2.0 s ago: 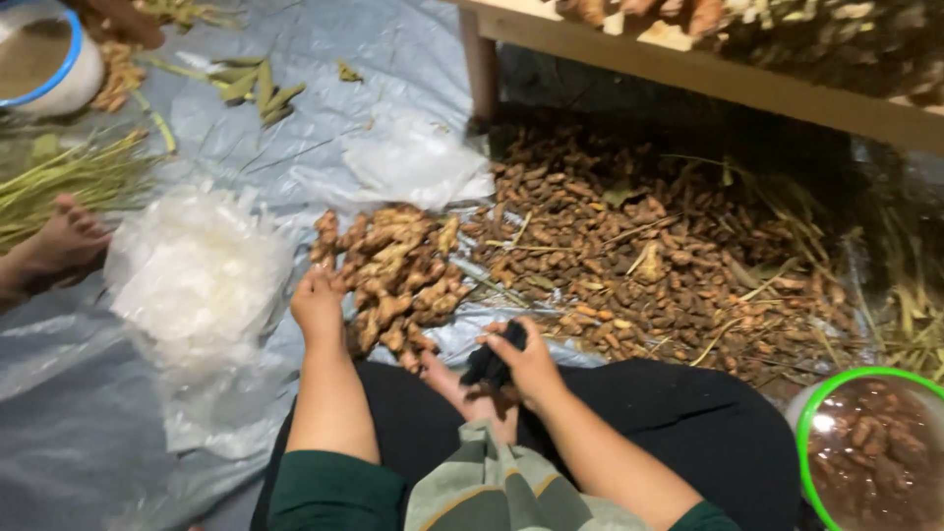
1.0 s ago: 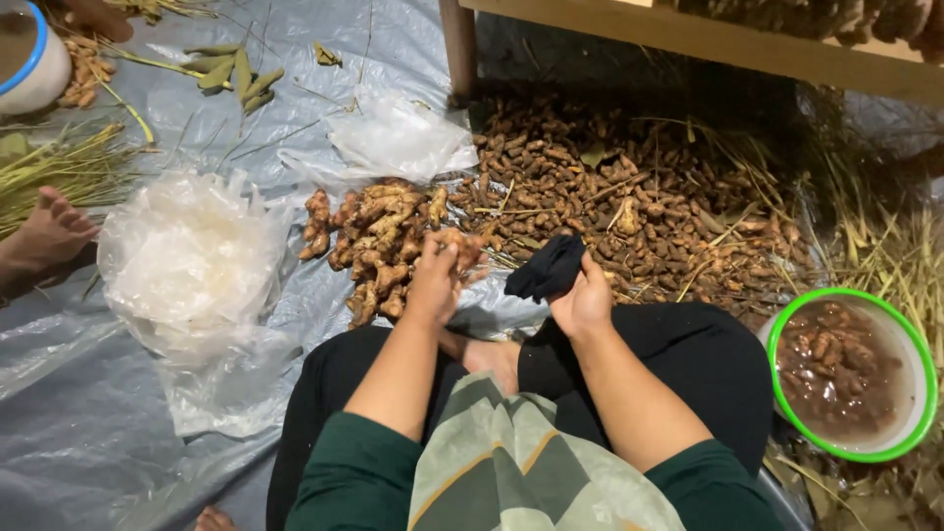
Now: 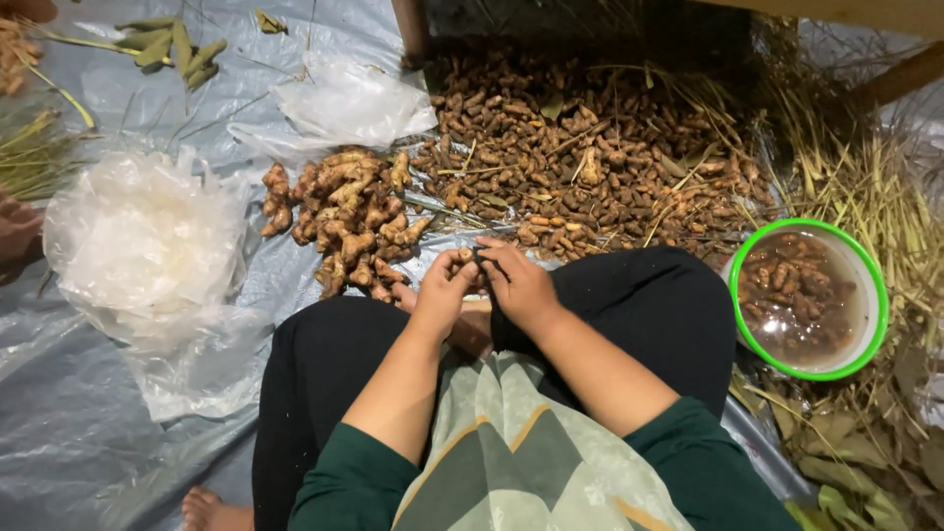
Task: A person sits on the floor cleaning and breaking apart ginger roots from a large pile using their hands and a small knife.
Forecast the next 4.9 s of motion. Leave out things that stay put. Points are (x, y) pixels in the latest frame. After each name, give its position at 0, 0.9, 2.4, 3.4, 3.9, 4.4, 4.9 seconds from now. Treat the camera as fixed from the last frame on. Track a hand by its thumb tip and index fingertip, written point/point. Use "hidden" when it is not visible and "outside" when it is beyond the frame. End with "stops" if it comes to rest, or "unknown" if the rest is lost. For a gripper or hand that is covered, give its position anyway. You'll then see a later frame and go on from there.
black cloth: (485, 273) (515, 309) (493, 273) (511, 259) (473, 260) (492, 249) (486, 267)
small ginger piece: (466, 264) (503, 289) (476, 275) (466, 276) (467, 278) (468, 279) (460, 281)
left hand: (475, 263)/(472, 258) (511, 295)/(516, 282) (447, 255)/(470, 269) (433, 241)/(483, 260) (457, 255)/(475, 261) (454, 259)/(472, 274) (442, 249)/(465, 266)
right hand: (479, 262)/(475, 255) (503, 269)/(492, 274) (479, 260)/(472, 248) (524, 234)/(525, 238) (461, 288)/(460, 273) (509, 248)/(502, 245) (491, 260)/(493, 254)

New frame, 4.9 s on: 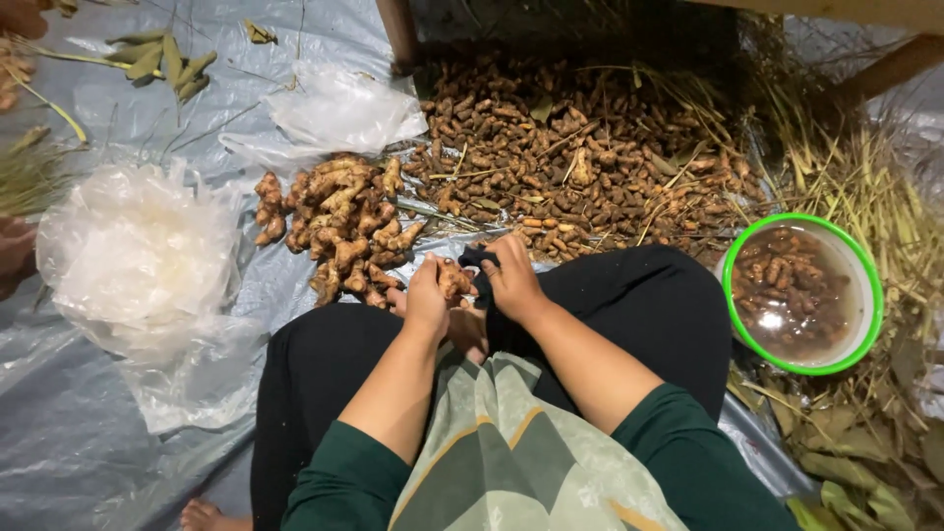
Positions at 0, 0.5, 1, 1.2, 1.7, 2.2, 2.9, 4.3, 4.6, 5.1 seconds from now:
black cloth: (478, 265) (453, 288) (467, 283) (465, 275) (452, 267) (464, 276) (480, 266) (494, 240) (482, 243) (479, 246)
small ginger piece: (453, 280) (454, 286) (454, 292) (455, 294) (455, 290) (459, 296) (459, 269) (480, 268) (466, 266) (476, 284)
left hand: (433, 250)/(457, 266) (441, 255)/(459, 277) (439, 259)/(454, 277) (430, 253)/(448, 276) (457, 284)/(465, 298) (439, 249)/(459, 267) (472, 284)/(460, 261) (483, 272)/(468, 245) (454, 257)/(461, 257) (480, 279)/(482, 268)
right hand: (482, 259)/(484, 252) (469, 289)/(457, 285) (480, 274)/(464, 274) (482, 272)/(465, 268) (461, 270)/(464, 264) (478, 283)/(477, 261) (488, 252)/(483, 241) (505, 232)/(500, 225) (494, 254)/(487, 232) (496, 247)/(487, 243)

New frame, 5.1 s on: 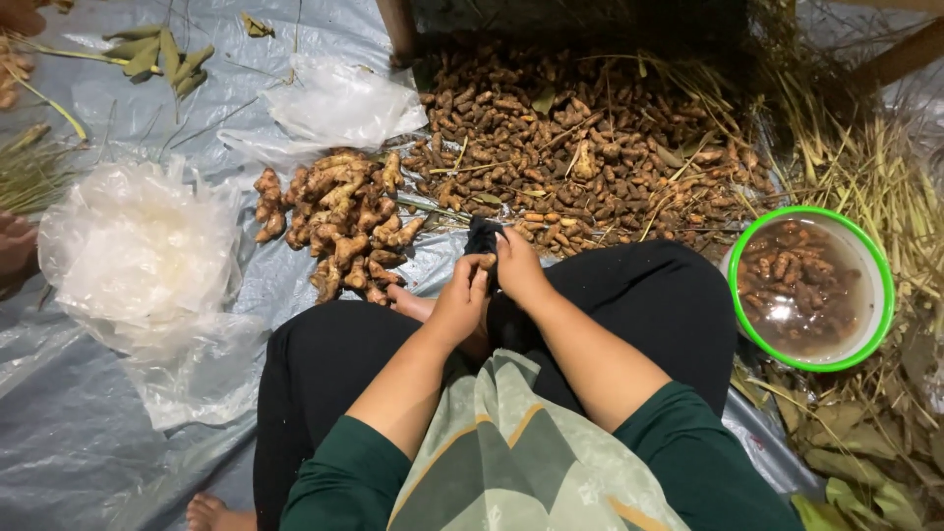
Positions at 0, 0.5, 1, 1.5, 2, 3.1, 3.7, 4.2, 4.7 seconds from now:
black cloth: (482, 239) (469, 252) (520, 226) (478, 242) (475, 245) (492, 208) (498, 202) (494, 187) (504, 187)
small ginger piece: (479, 277) (467, 268) (454, 259) (480, 271) (482, 271) (454, 4) outside outside hidden
left hand: (484, 272)/(486, 261) (472, 278)/(479, 276) (474, 263)/(462, 261) (493, 286)/(482, 273) (489, 286)/(475, 275) (424, 25)/(419, 22) outside outside (327, 201)/(322, 207)
right hand: (499, 240)/(490, 236) (478, 258)/(471, 244) (551, 212)/(540, 208) (488, 241)/(489, 248) (487, 243)/(482, 251) (515, 168)/(501, 170) (507, 177)/(491, 183) (500, 188)/(492, 175) (518, 183)/(517, 165)

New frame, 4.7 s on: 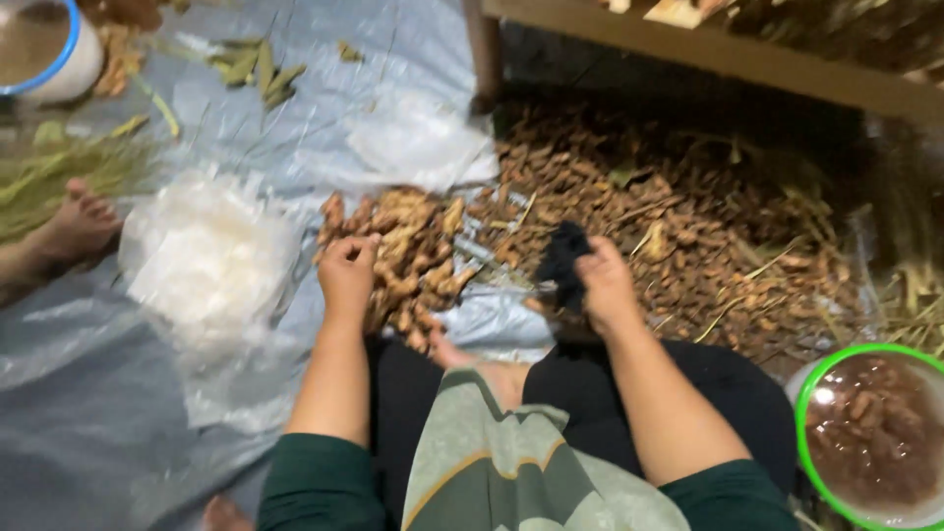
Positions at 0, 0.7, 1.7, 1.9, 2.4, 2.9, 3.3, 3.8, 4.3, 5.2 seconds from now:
black cloth: (563, 263) (533, 338) (583, 304) (630, 316) (596, 312) (592, 313) (542, 340) (555, 321) (562, 381) (600, 341)
large branched ginger root: (406, 236) (396, 219) (555, 360) (556, 358) (554, 360) (553, 357) (515, 329) (524, 346) (534, 350) (526, 323)
left hand: (375, 244)/(370, 249) (397, 241)/(382, 238) (561, 371)/(539, 361) (558, 375)/(540, 357) (559, 372)/(535, 355) (557, 360)/(539, 335) (521, 327)/(509, 329) (535, 337)/(517, 338) (536, 358)/(520, 343) (524, 327)/(504, 315)
right hand: (580, 262)/(583, 243) (532, 332)/(543, 329) (573, 308)/(573, 311) (619, 295)/(604, 287) (589, 306)/(588, 314) (578, 315)/(575, 315) (542, 351)/(551, 301) (554, 337)/(560, 306) (558, 332)/(552, 343) (573, 346)/(566, 328)

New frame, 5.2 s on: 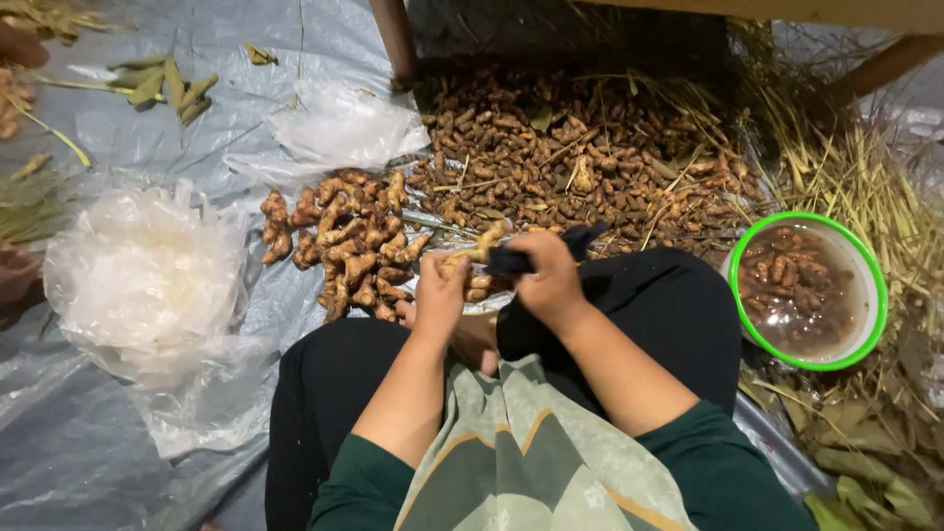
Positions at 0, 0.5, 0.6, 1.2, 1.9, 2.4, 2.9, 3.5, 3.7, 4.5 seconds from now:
black cloth: (538, 251) (510, 267) (520, 248) (536, 247) (504, 254) (484, 260) (515, 259) (515, 259) (516, 264) (564, 242)
large branched ginger root: (475, 261) (472, 270) (471, 266) (473, 268) (475, 288) (471, 279) (474, 258) (491, 277) (494, 278) (469, 259)
left hand: (474, 263)/(455, 259) (455, 261)/(451, 260) (456, 256)/(451, 255) (462, 262)/(454, 256) (488, 272)/(475, 257) (490, 284)/(475, 266) (475, 247)/(458, 247) (489, 275)/(484, 274) (489, 275)/(487, 274) (459, 258)/(457, 264)
right hand: (517, 264)/(507, 244) (532, 267)/(520, 258) (534, 244)/(535, 234) (541, 254)/(539, 241) (507, 261)/(508, 249) (500, 267)/(496, 259) (522, 245)/(504, 238) (504, 281)/(511, 281) (509, 290)/(513, 286) (587, 238)/(569, 226)

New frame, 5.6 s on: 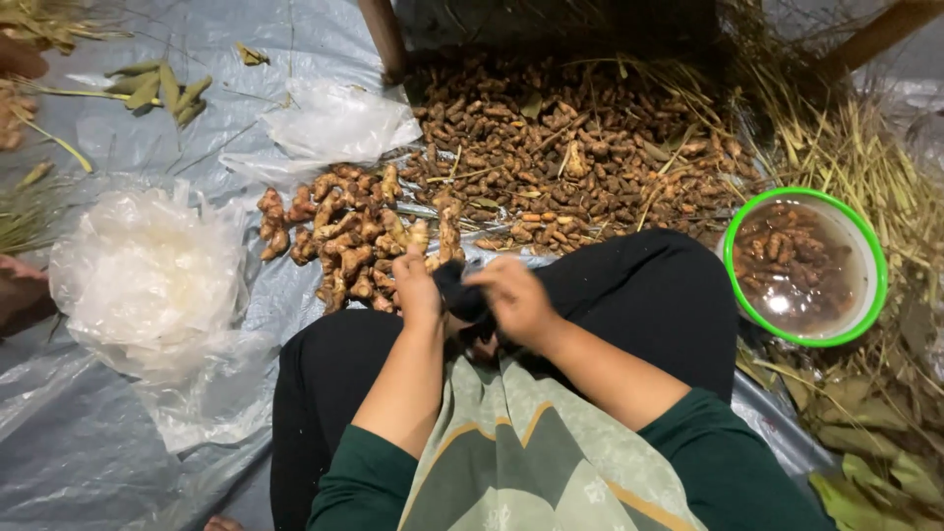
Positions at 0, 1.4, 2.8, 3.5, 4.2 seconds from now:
black cloth: (462, 291) (497, 278) (460, 267) stops
large branched ginger root: (437, 243) (480, 292) (451, 276) stops
left hand: (413, 241)/(419, 250) (496, 304)/(471, 271) (418, 240)/(469, 245) (396, 279)/(436, 252) (428, 271)/(455, 266)
right hand: (487, 285)/(466, 280) (491, 280)/(490, 274) (482, 285)/(460, 265) (466, 293)/(451, 266) (463, 294)/(445, 257)

